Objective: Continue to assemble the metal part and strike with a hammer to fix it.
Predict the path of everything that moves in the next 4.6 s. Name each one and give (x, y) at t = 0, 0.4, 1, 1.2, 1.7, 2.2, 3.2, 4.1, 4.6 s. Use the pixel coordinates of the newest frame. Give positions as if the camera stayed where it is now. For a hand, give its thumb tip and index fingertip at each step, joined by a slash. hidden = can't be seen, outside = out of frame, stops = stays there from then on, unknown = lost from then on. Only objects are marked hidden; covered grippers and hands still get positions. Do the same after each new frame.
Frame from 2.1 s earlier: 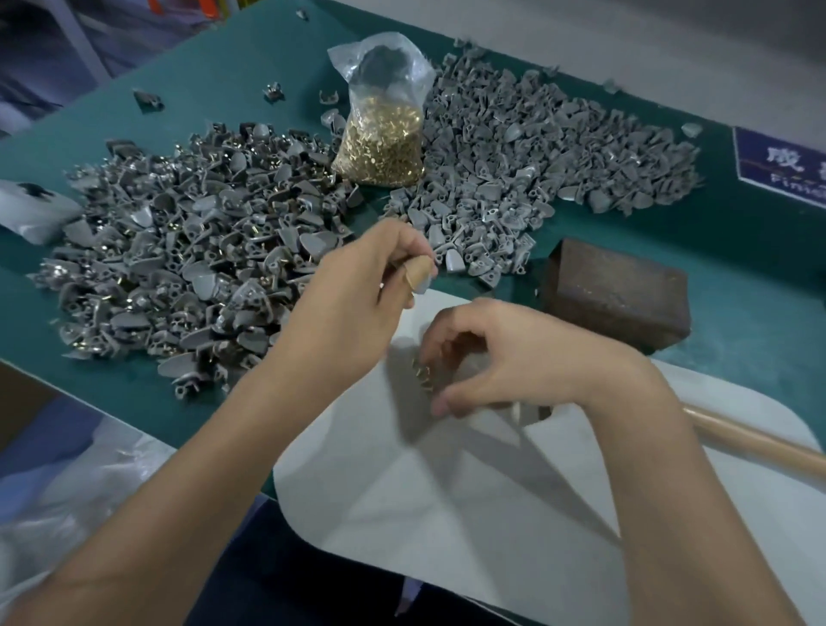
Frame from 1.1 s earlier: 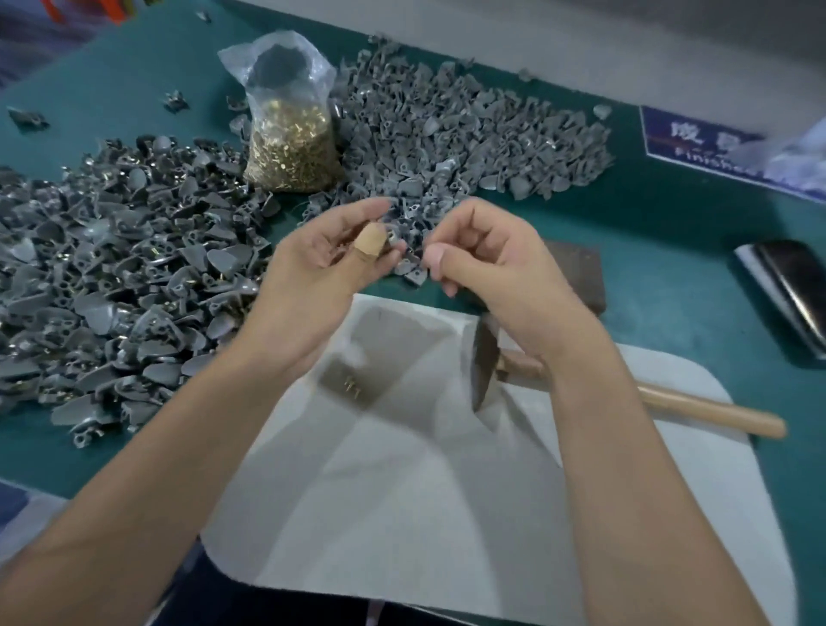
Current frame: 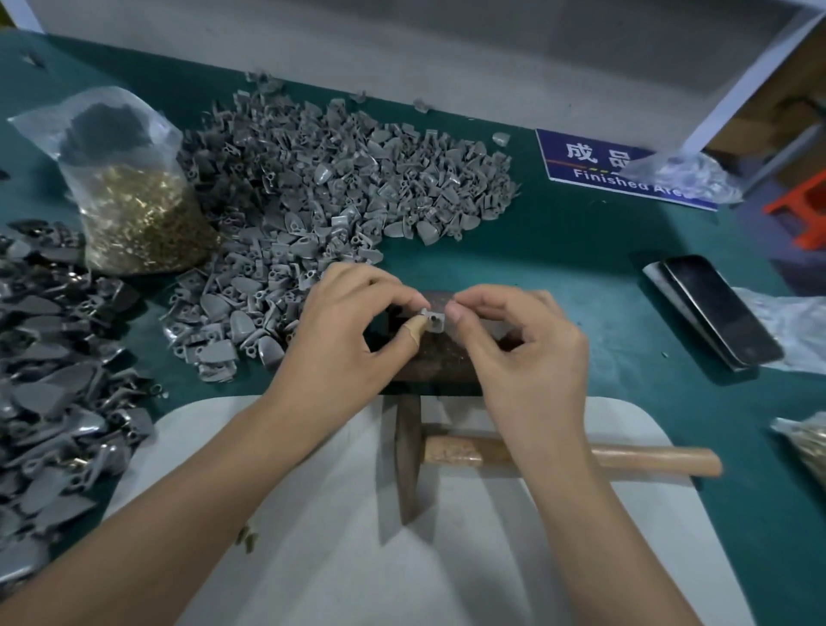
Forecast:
wooden-handled hammer: (542, 454) (542, 454) (542, 454) (542, 454) (542, 454) (542, 454) (542, 454) (566, 353) (551, 358)
right hand: (455, 309)/(459, 295) (446, 316)/(439, 308) (440, 316)/(434, 322) (441, 315)/(432, 323) (440, 314)/(429, 321) (438, 322)/(430, 316) (458, 322)/(454, 302) (532, 319)/(519, 336) (522, 328)/(494, 308)

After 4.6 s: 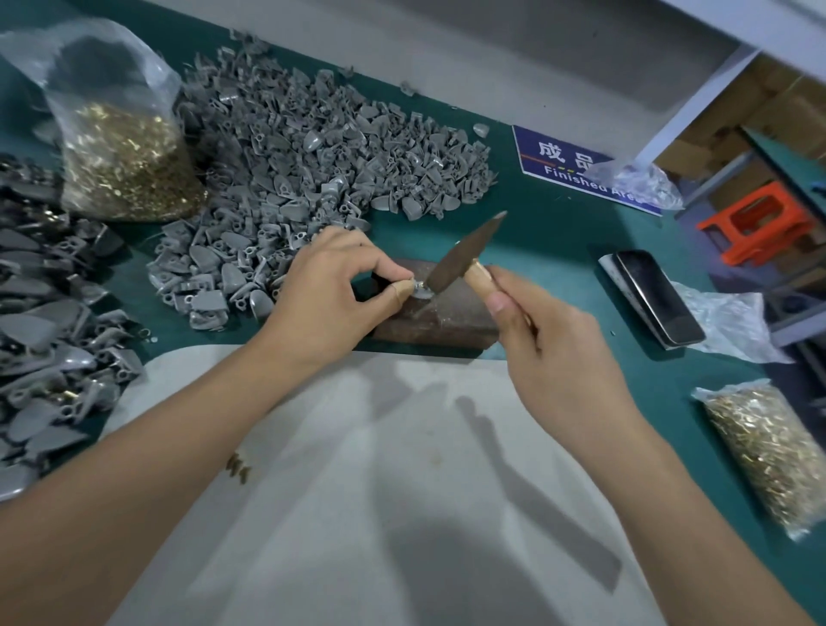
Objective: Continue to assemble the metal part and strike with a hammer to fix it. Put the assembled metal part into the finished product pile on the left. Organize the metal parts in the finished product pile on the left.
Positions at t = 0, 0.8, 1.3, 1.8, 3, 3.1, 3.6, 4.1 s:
wooden-handled hammer: (523, 323) (524, 328) (547, 472) stops
small gray metal part: (422, 289) (424, 292) (421, 293) (418, 290) (412, 289) (410, 290) (359, 305) outside
left hand: (409, 282)/(404, 279) (413, 283)/(410, 279) (404, 287)/(401, 292) (402, 283)/(402, 292) (402, 292)/(404, 277) (402, 290)/(404, 279) (352, 321)/(357, 299) outside
right hand: (503, 290)/(478, 273) (505, 302)/(485, 270) (472, 435)/(463, 411) (423, 302)/(418, 277) (420, 295)/(417, 277) (418, 296)/(416, 281) (374, 315)/(371, 297) outside

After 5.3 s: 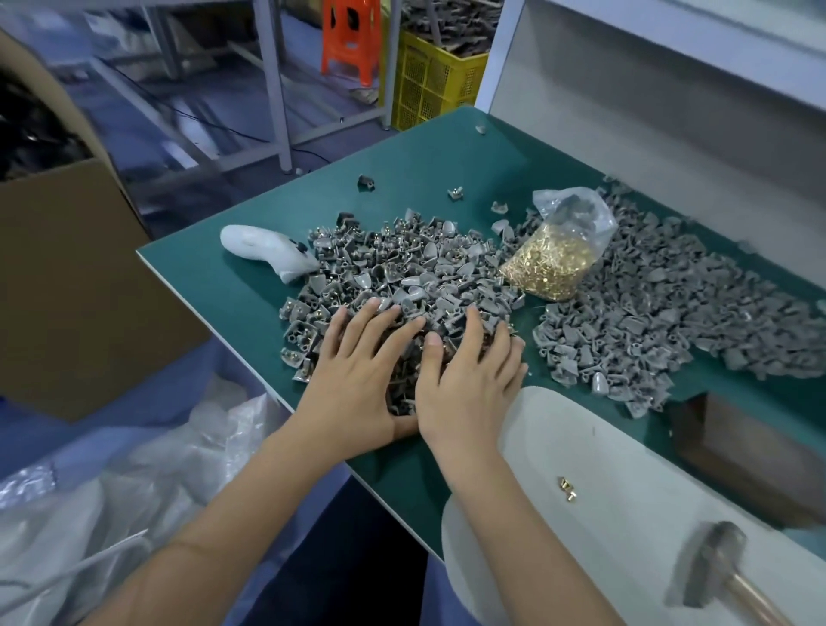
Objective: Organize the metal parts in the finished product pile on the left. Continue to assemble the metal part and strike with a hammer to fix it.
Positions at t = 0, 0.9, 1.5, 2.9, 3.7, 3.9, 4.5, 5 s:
wooden-handled hammer: (781, 617) (781, 617) (781, 617) outside outside stops
pile of gray parts with brass pins: (400, 297) (399, 294) (400, 294) (478, 307) stops
left hand: (431, 411)/(417, 318) (364, 357)/(315, 302) (378, 334)/(334, 281) (565, 499)/(581, 478) (736, 515)/(707, 530) (729, 506)/(702, 524) (672, 401)/(666, 392) (783, 397)/(797, 398)
right hand: (438, 337)/(474, 310) (448, 309)/(468, 290) (453, 307)/(461, 291) (772, 603)/(756, 564) (709, 534)/(726, 510) (713, 523)/(723, 512) (797, 446)/(794, 456) (802, 450)/(797, 443)

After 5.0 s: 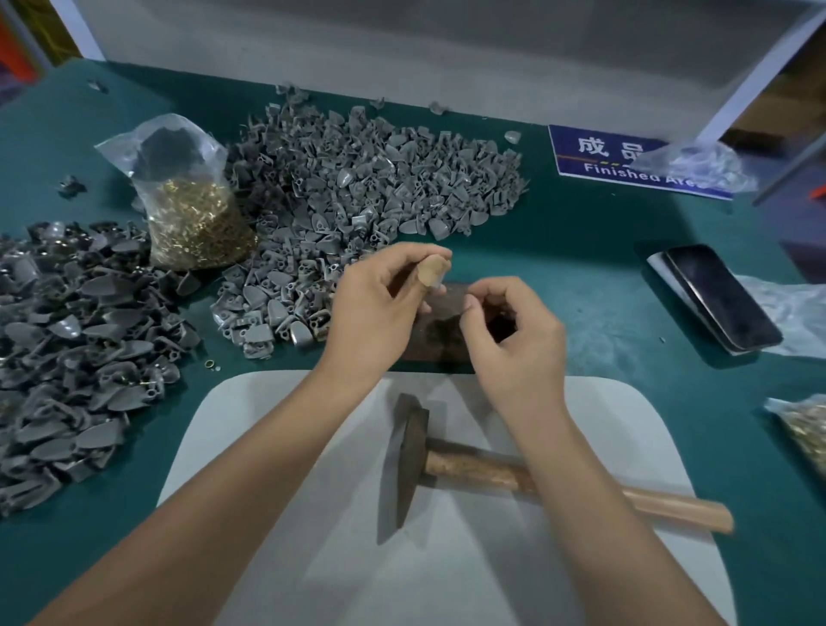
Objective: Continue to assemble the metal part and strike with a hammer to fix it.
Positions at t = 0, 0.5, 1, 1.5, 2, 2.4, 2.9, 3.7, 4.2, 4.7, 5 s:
small gray metal part: (438, 281) (453, 289) (460, 299) (458, 311) (450, 306) (450, 304) (450, 308) (449, 308) (446, 305) (451, 308) (456, 308)
left hand: (435, 260)/(446, 254) (449, 295)/(456, 273) (460, 310)/(465, 282) (442, 307)/(450, 294) (441, 307)/(447, 299) stops
right hand: (473, 300)/(468, 295) (469, 291)/(464, 285) (471, 288)/(467, 287) (469, 299)/(469, 304) (459, 303)/(454, 303) (460, 300)/(453, 303) (460, 301)/(456, 300) (464, 296)/(465, 309) (456, 293)/(458, 311) (459, 298)/(453, 311) (466, 373)/(466, 360)

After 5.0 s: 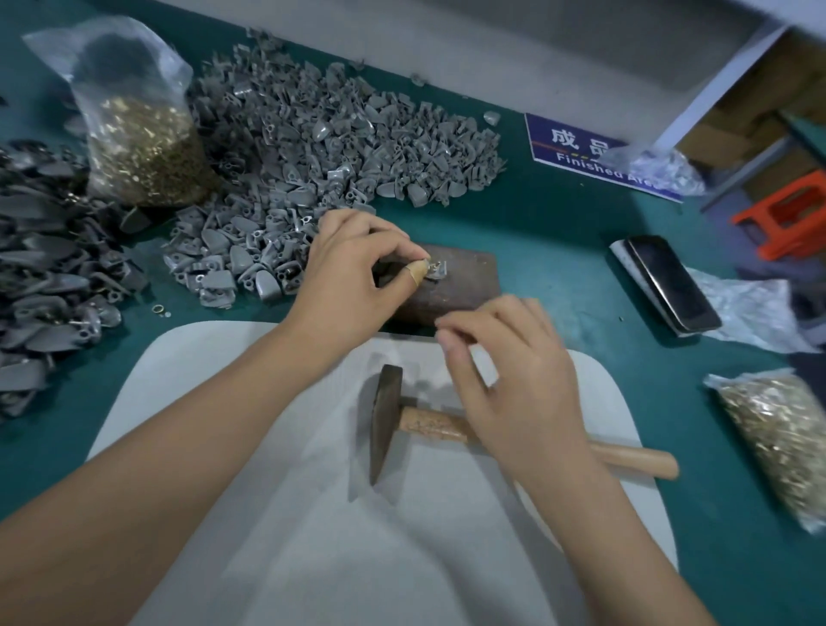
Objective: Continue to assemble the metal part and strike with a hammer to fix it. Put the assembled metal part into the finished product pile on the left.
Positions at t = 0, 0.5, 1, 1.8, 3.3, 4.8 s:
wooden-handled hammer: (519, 440) (606, 380) (551, 299) (554, 307) (535, 399) (553, 393)
small gray metal part: (436, 268) (438, 268) (437, 270) (440, 269) (441, 272) outside
left hand: (421, 262)/(422, 257) (428, 260)/(427, 254) (426, 263)/(424, 255) (429, 264)/(428, 257) (428, 264)/(429, 260) outside
right hand: (448, 328)/(446, 317) (531, 354)/(546, 337) (508, 252)/(497, 285) (519, 257)/(511, 291) (469, 389)/(478, 364) outside

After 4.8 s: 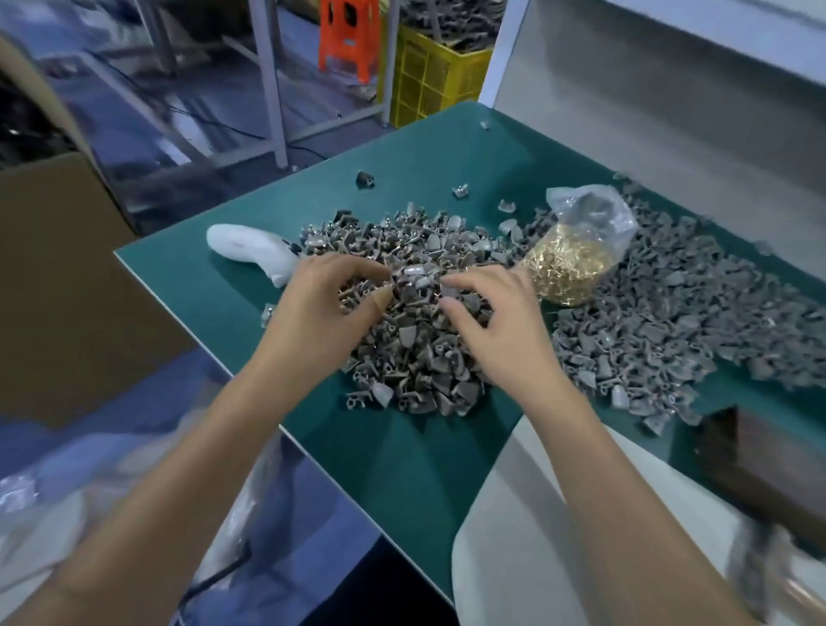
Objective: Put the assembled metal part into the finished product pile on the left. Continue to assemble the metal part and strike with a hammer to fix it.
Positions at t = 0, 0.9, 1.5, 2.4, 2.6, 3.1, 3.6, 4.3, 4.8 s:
small gray metal part: hidden hidden hidden hidden hidden (816, 442) (794, 451) (798, 471) (806, 486)
left hand: (391, 290)/(392, 277) (566, 457)/(584, 458) (632, 424)/(638, 408) (634, 416)/(639, 394) (639, 416)/(663, 405) (802, 434)/(817, 437) (770, 445)/(795, 431) (815, 506)/(808, 451) (779, 473)/(811, 459)
right hand: (446, 295)/(441, 276) (600, 513)/(600, 495) (666, 482)/(666, 481) (789, 464)/(781, 449) (782, 465)/(776, 439) outside outside outside outside/(825, 470)

